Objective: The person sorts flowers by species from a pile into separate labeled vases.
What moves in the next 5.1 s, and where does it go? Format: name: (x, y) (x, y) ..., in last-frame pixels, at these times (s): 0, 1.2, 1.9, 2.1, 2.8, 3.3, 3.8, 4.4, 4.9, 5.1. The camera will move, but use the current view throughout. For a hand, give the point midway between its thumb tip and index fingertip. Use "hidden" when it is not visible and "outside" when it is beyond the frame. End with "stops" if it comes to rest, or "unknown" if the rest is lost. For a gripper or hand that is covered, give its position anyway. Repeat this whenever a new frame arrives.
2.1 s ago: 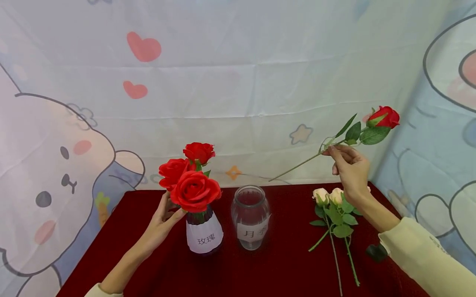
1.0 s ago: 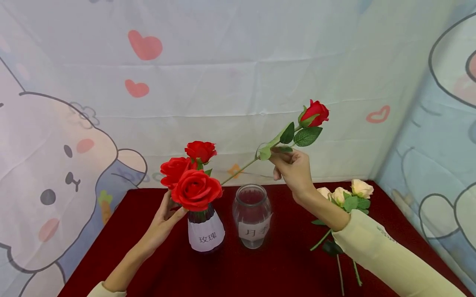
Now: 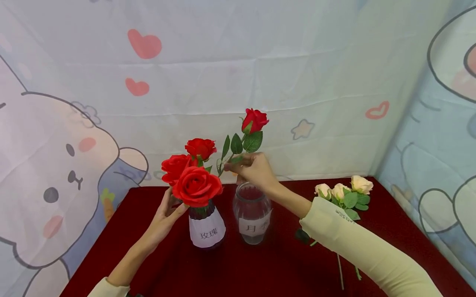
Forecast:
red rose with leafy stem: (241, 144) (223, 157) (218, 166) stops
small peach rose with thin stem: (324, 193) (324, 193) (324, 193) (324, 193) (324, 193) (324, 193) (324, 193) (324, 193) (324, 193) (340, 219)
left hand: (186, 190) (187, 190) (186, 190) (186, 191) (190, 217) (213, 215) (230, 202) (242, 192) stops
right hand: (225, 165) (215, 176) (212, 188) (214, 189) (276, 178) (314, 181) (326, 185) (326, 199) (321, 202) (320, 204)

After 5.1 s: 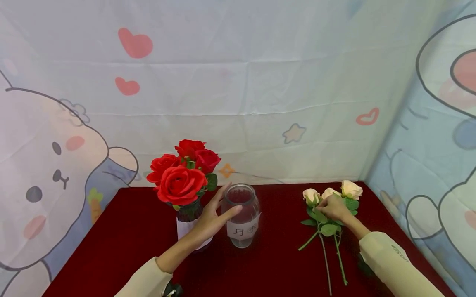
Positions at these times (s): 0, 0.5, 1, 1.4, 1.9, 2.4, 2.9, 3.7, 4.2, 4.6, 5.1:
small peach rose with thin stem: (318, 221) (317, 221) (315, 205) (314, 187) (332, 160) (298, 157) (265, 167) (240, 179) stops
right hand: (310, 208) (309, 207) (309, 190) (315, 173) (336, 154) (305, 150) (265, 162) (239, 175) (237, 172) (237, 171) (271, 173)

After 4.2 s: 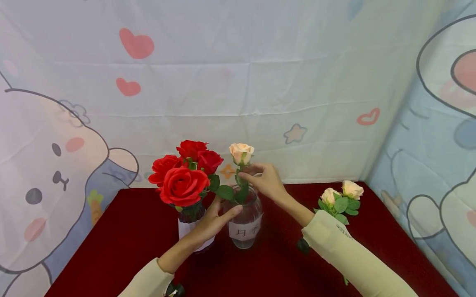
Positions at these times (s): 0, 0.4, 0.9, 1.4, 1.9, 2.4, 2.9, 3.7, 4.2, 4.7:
large peach rose with curved stem: (340, 207) (340, 207) (340, 207) (340, 207) (340, 207) (336, 212) (338, 209) (348, 183) (357, 163) (349, 150)
right hand: (238, 173) (239, 172) (273, 174) (317, 180) (339, 197) (333, 204) (337, 202) (345, 174) (353, 158) (345, 149)

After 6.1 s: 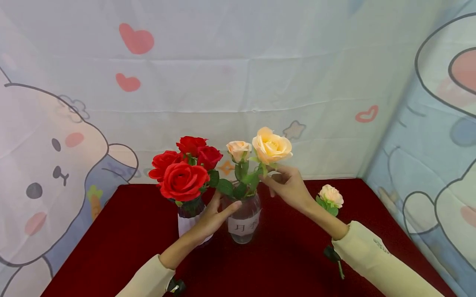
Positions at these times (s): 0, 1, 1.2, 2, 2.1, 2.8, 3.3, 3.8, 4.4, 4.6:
large peach rose with curved stem: (263, 166) (232, 177) (252, 171) stops
peach rose with thick leafy stem: (330, 210) (330, 210) (330, 210) (330, 210) (330, 210) (329, 217) (329, 216) (334, 203) (351, 185) (351, 181)
right hand: (256, 173) (237, 189) (251, 185) (321, 192) (324, 196) (322, 208) (319, 208) (325, 193) (344, 178) (345, 173)

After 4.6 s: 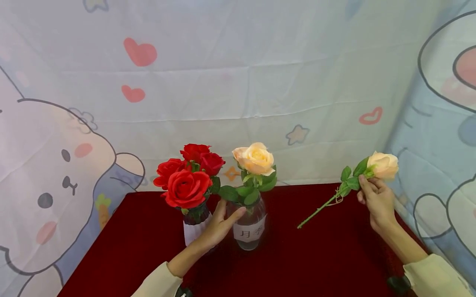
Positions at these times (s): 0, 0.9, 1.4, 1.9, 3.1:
peach rose with thick leafy stem: (351, 183) (338, 161) (316, 161) (304, 168) hidden
right hand: (351, 176) (337, 158) (313, 162) (296, 169) unknown

